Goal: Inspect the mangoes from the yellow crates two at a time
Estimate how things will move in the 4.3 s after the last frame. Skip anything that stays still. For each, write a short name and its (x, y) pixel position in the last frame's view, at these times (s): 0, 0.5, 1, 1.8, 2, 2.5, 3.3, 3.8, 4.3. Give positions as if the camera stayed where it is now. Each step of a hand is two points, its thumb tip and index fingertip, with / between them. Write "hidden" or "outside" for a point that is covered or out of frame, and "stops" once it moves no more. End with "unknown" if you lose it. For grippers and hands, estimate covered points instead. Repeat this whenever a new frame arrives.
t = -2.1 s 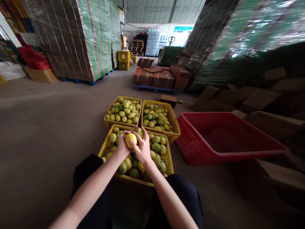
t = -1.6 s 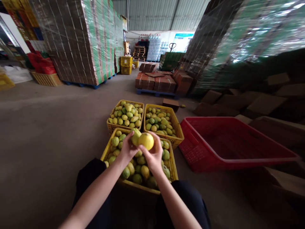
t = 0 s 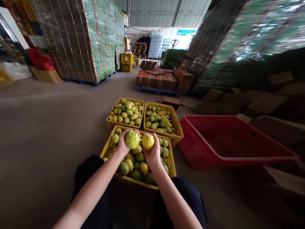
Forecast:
ridged green mango: (132, 139) (133, 140) (127, 133) (125, 135) (127, 138) (129, 141) (124, 131) (126, 132) (125, 134)
left hand: (131, 128)/(133, 132) (132, 129)/(134, 133) (122, 127)/(128, 125) (123, 127)/(126, 124) (126, 127)/(127, 127) (129, 129)/(130, 133) (122, 126)/(128, 121) stops
right hand: (153, 132)/(146, 135) (151, 134)/(144, 137) (147, 132)/(146, 133) unknown

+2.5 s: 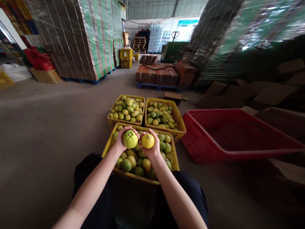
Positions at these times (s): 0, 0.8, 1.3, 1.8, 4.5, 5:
smooth yellow mango: (148, 141) (148, 135) (150, 137) (149, 139) hidden (147, 111)
ridged green mango: (130, 139) (125, 129) (127, 129) (126, 131) (121, 132) (120, 131)
left hand: (130, 126)/(131, 130) (122, 124)/(128, 118) (123, 124)/(127, 118) (124, 125)/(127, 118) (117, 126)/(121, 126) (116, 126)/(119, 125)
right hand: (148, 127)/(145, 133) (150, 127)/(146, 126) (153, 130)/(151, 128) (152, 131)/(149, 130) unknown

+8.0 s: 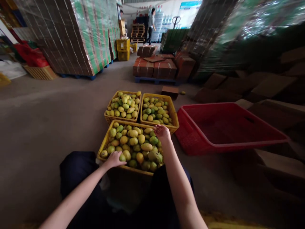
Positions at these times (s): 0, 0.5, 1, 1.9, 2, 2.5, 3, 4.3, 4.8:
pale yellow mango: (122, 158) (118, 133) (114, 127) (109, 126) (110, 124) (124, 130) (132, 129) (135, 131) (127, 128)
yellow-green mango: hidden hidden hidden (141, 146) (137, 139) (147, 132) (143, 129) (148, 128) (136, 136)
left hand: (127, 164)/(122, 157) (119, 124)/(125, 132) (110, 125)/(117, 122) (102, 121)/(107, 120) (105, 120)/(109, 118) (122, 122)/(123, 122) (128, 120)/(134, 122) (132, 125)/(134, 126) (123, 120)/(124, 120)
right hand: (158, 126)/(159, 125) (158, 128)/(157, 128) (142, 141)/(147, 138) (137, 144)/(142, 141) (137, 143)/(141, 138) (149, 125)/(146, 126) (144, 122)/(142, 124) (150, 121)/(149, 122) (136, 126)/(136, 128)

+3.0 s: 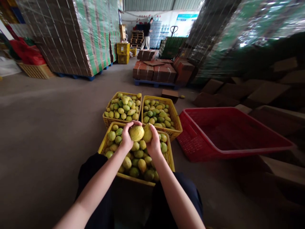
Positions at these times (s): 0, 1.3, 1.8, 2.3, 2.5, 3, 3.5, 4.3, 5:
pale yellow mango: (136, 133) (138, 134) (129, 131) (137, 136) (138, 138) (130, 135) (130, 136) (131, 131) (132, 128)
yellow-green mango: (148, 133) (153, 132) (140, 141) (146, 136) (149, 134) (142, 138) (143, 140) (140, 139) hidden
left hand: (132, 122)/(138, 125) (135, 128)/(137, 129) (125, 122)/(126, 122) (133, 129)/(137, 132) (136, 130)/(138, 131) (127, 125)/(131, 127) (128, 126)/(133, 130) (127, 119)/(132, 121) (130, 121)/(133, 123)
right hand: (149, 125)/(147, 127) (155, 124)/(154, 125) (139, 129)/(139, 132) unknown

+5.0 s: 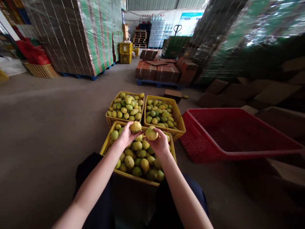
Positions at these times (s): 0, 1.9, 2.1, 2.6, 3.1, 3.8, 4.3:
pale yellow mango: (135, 127) (132, 126) (130, 126) (131, 128) (128, 126) (126, 126) (129, 126)
yellow-green mango: hidden (146, 133) (151, 128) (151, 132) (148, 133) (145, 134) (148, 133)
left hand: (133, 121)/(137, 123) (130, 118)/(134, 121) (127, 119)/(130, 118) (129, 119)/(131, 118) (125, 117)/(125, 119) (122, 118)/(124, 120) (125, 118)/(130, 117)

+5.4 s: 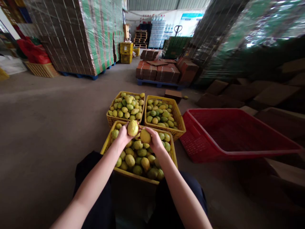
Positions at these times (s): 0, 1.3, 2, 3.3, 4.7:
yellow-green mango: (145, 136) hidden (150, 132) (148, 128) (150, 134)
left hand: (130, 122)/(135, 120) (126, 123)/(129, 120) (126, 122)/(130, 121) (125, 119)/(131, 119) (126, 120)/(130, 114)

